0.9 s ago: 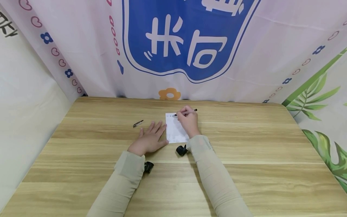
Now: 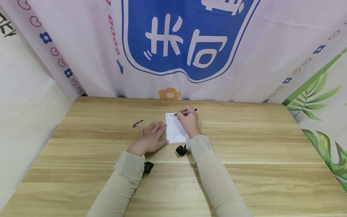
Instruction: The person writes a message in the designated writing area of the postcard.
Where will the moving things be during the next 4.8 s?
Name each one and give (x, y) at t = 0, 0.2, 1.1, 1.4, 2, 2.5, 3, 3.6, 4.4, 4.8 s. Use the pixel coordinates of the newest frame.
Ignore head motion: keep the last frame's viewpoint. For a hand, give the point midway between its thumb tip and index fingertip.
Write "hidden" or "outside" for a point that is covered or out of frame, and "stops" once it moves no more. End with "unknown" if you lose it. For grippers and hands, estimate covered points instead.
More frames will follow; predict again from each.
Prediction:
clear pen with black grip: (185, 112) (185, 112) (185, 112) (185, 112) (190, 111) (198, 111) (200, 115) (201, 120) stops
right hand: (174, 113) (174, 113) (174, 113) (174, 113) (178, 110) (187, 109) (189, 113) (188, 120) stops

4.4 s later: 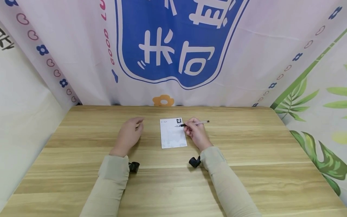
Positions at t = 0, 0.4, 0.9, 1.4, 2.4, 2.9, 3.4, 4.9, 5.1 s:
pen cap with black clip: (137, 127) (134, 129) (133, 129) (133, 129) (140, 130) (149, 129) (160, 131) (170, 132) (170, 132)
left hand: (139, 121) (129, 123) (128, 128) (128, 129) (136, 130) (144, 130) (154, 131) (164, 132) (165, 132)

